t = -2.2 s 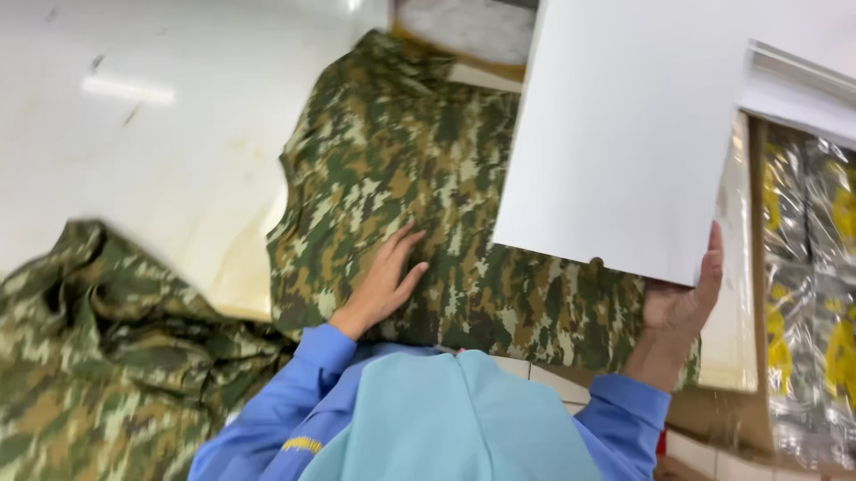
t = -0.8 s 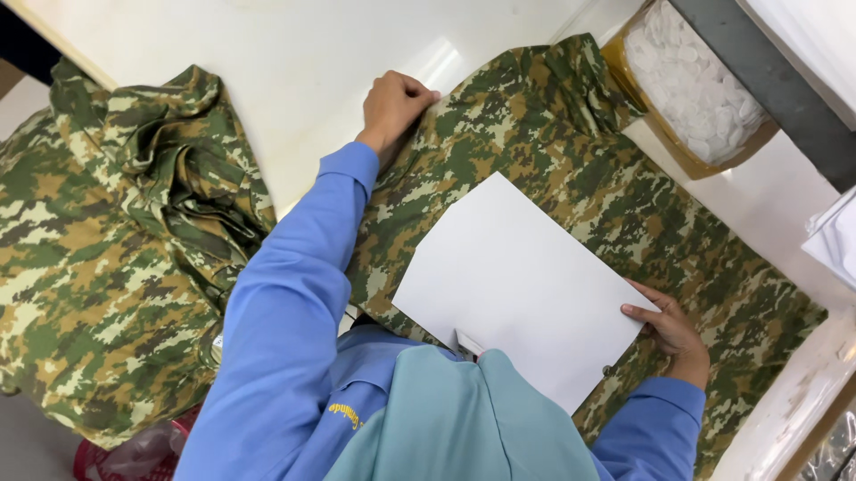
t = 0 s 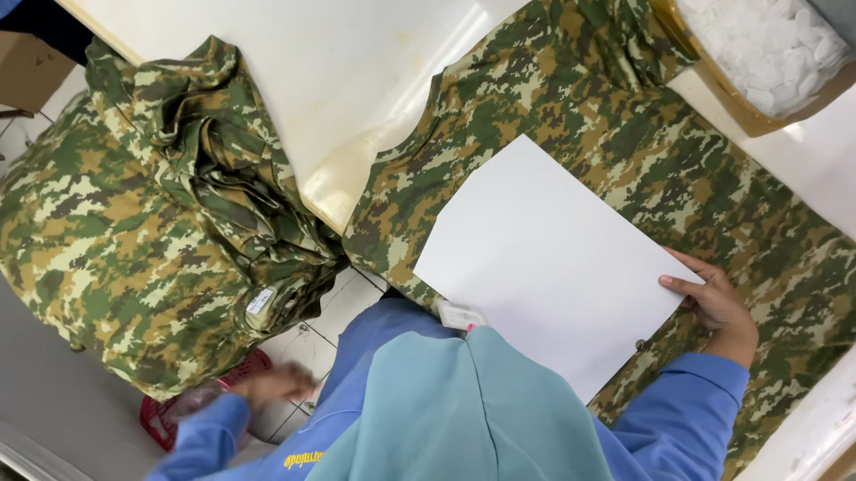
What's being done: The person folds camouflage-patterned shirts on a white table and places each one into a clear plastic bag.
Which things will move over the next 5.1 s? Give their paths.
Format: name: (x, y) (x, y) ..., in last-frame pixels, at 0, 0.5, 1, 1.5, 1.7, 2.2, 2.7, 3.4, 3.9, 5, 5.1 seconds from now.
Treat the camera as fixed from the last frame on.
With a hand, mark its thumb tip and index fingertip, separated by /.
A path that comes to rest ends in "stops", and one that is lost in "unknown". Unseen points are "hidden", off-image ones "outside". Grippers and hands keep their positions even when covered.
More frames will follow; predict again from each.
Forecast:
camouflage shirt: (642, 194) (642, 194) (642, 194) (642, 194) (642, 194) (642, 194) (642, 194) (645, 272) (666, 275) (663, 259) (657, 256)
white cardboard insert: (551, 265) (569, 203) (508, 189) (499, 192) (494, 192) (496, 191) (495, 188) (510, 191) (478, 112) stops
left hand: (320, 386)/(298, 402) (364, 282)/(370, 249) (369, 211)/(364, 190) (367, 217)/(361, 195) (362, 215)/(355, 192) (360, 212)/(351, 191) (361, 212)/(346, 194) (387, 315)/(405, 295) (489, 177)/(497, 158) (562, 252)/(577, 257) (563, 253)/(576, 260)
right hand: (665, 286)/(662, 259) (697, 250)/(703, 211) (613, 209)/(628, 178) (613, 215)/(625, 180) (613, 211)/(632, 173) (616, 209)/(630, 180) (616, 209)/(630, 181) (557, 281)/(544, 238) (598, 258)/(597, 265) (804, 423)/(788, 428) (815, 434)/(806, 442)

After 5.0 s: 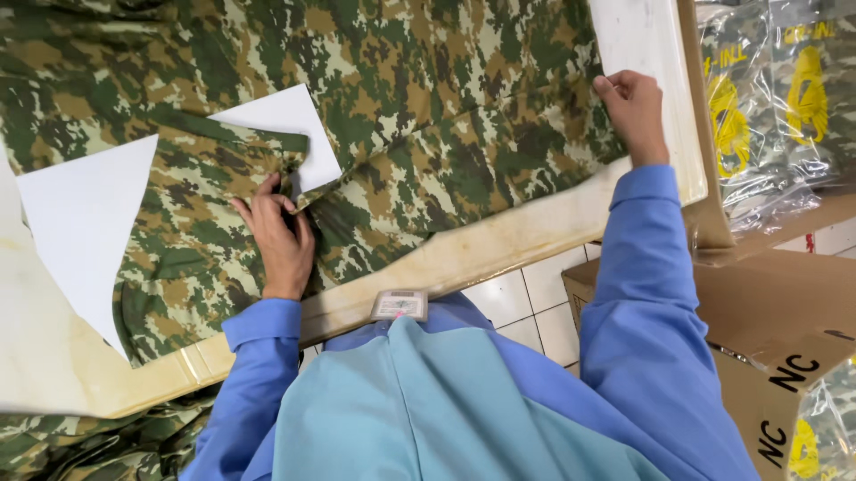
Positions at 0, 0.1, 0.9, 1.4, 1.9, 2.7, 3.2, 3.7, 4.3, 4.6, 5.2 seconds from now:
camouflage shirt: (354, 127) (351, 130) (365, 135) (340, 117) (348, 118) (372, 156) (394, 154) (342, 189) (286, 215) (267, 239) (218, 244)
left hand: (288, 225)/(293, 219) (291, 222)/(298, 220) (281, 249)/(277, 226) (105, 175)/(75, 152) (62, 4)/(0, 22) (338, 184)/(342, 156) (358, 186)/(365, 168) (315, 149)/(299, 105) (135, 362)/(138, 340) (131, 350)/(130, 322) outside
right hand: (598, 86)/(598, 100) (613, 83)/(616, 94) (546, 103)/(549, 72) (409, 69)/(373, 62) outside (644, 47)/(619, 48) (614, 78)/(590, 56) (572, 33)/outside (228, 336)/(194, 330) (221, 365)/(224, 357) (126, 337)/(134, 331)

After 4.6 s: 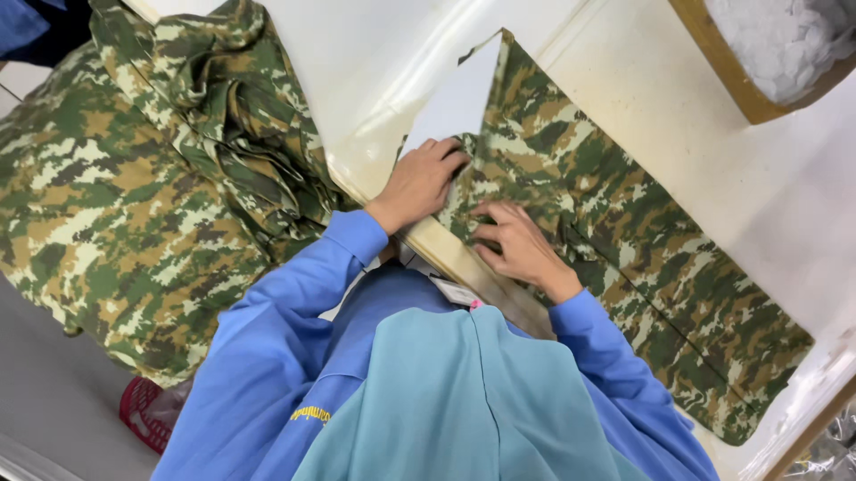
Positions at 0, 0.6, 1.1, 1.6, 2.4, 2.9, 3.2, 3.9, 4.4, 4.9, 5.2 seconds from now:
camouflage shirt: (602, 240) (604, 217) (613, 225) (606, 230) (645, 240) (669, 248) (679, 234) (672, 230) (661, 265) (631, 244) (610, 228)
small clear plastic clip: hidden hidden hidden hidden hidden hidden hidden hidden (549, 94) (475, 114) (452, 117)
left hand: (450, 180)/(469, 168) (501, 47)/(507, 27) (500, 78)/(525, 57) (463, 162)/(466, 131) (473, 127)/(465, 138) (488, 133)/(473, 143) (482, 133)/(474, 140) (496, 125)/(489, 123) (477, 137)/(477, 135) (467, 146)/(465, 138) (460, 143)/(461, 138)
right hand: (477, 254)/(478, 250) (465, 173)/(468, 175) (463, 177)/(471, 156) (468, 164)/(481, 137) (474, 163)/(468, 147) (528, 244)/(498, 191) (557, 210)/(528, 194) (770, 45)/(761, 51) (543, 104)/(541, 94) (489, 127)/(482, 119) (472, 125)/(460, 113)

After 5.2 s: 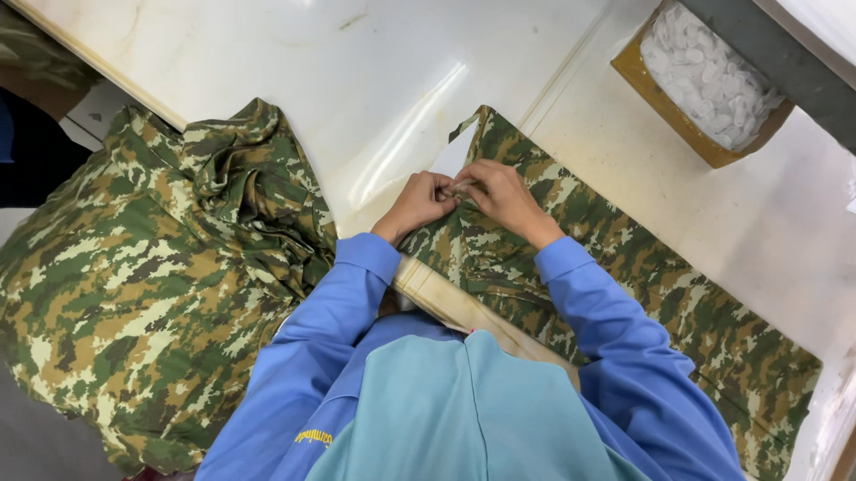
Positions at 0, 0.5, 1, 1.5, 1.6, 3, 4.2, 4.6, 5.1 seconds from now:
camouflage shirt: (602, 274) (605, 270) (604, 271) (583, 293) (584, 293) (620, 272) (649, 323) (673, 323) (717, 333)
left hand: (458, 209)/(459, 205) (459, 209)/(457, 206) (453, 211)/(447, 211) (451, 211)/(448, 207) (451, 210)/(448, 205) (461, 207)/(452, 181) (736, 385)/(722, 355) (804, 421)/(801, 412) (716, 348)/(726, 335)
right hand: (469, 195)/(457, 186) (469, 189)/(459, 189) (454, 191)/(451, 199) (464, 193)/(461, 200) (466, 191)/(459, 198) (481, 188)/(468, 182) (809, 443)/(827, 462) (819, 451)/(822, 460) outside

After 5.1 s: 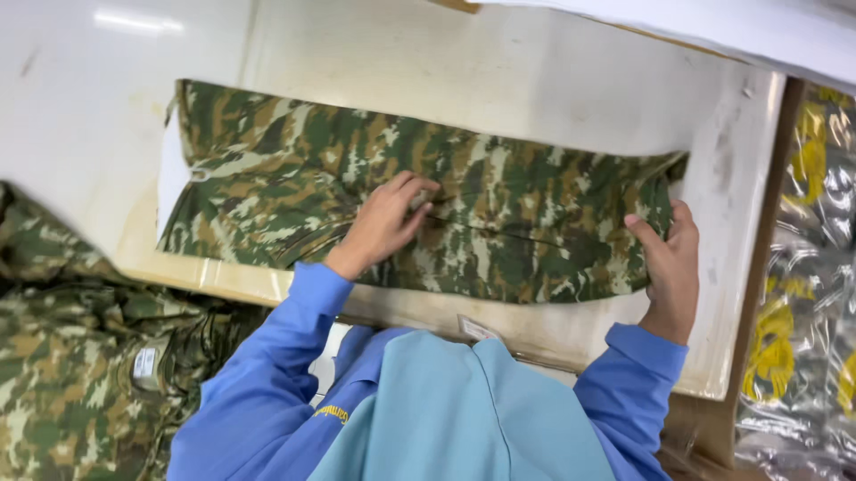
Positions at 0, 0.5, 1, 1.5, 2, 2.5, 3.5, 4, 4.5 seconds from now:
camouflage shirt: (428, 200) (189, 202) (223, 183) (309, 205) (350, 173) (359, 176) (350, 179) (325, 161) (350, 190)
left hand: (431, 216)/(439, 198) (100, 257)/(152, 236) (161, 218)/(172, 222) (274, 132)/(275, 134) (318, 74)/(322, 90) (334, 94)/(340, 94) (345, 102)/(338, 101) (315, 98)/(324, 89) (325, 87)/(344, 110)
right hand: (636, 222)/(656, 199) (82, 174)/(102, 118) (220, 96)/(239, 98) (363, 219)/(389, 231) (457, 107)/(454, 115) (451, 133)/(450, 129) (420, 103)/(484, 56) (406, 135)/(408, 122) (423, 123)/(431, 123)

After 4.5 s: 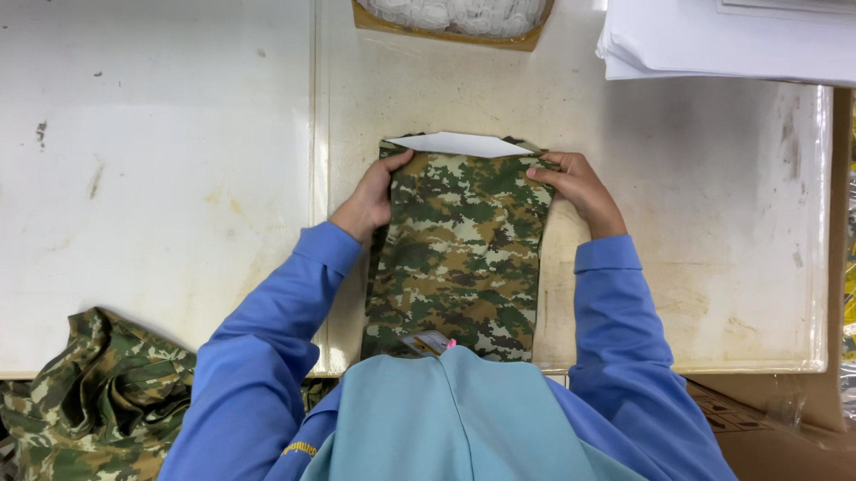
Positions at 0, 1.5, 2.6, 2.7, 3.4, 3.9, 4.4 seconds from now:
camouflage shirt: (457, 254) (456, 254) (444, 193) (394, 210) (404, 235) (404, 233) (421, 255)
white cardboard insert: (457, 144) (455, 147) hidden hidden (338, 478) (370, 429) (407, 443)
left hand: (419, 158)/(430, 172) (398, 162)/(390, 158) (200, 264)/(161, 270) (217, 351)/(199, 356) (407, 362)/(415, 345) (322, 328)/(296, 296) (351, 345)/(351, 328)
right hand: (528, 177)/(529, 173) (546, 171)/(543, 160) (613, 206)/(703, 198) (572, 293)/(604, 262) (432, 336)/(425, 297) (480, 276)/(506, 240) (499, 309)/(514, 270)

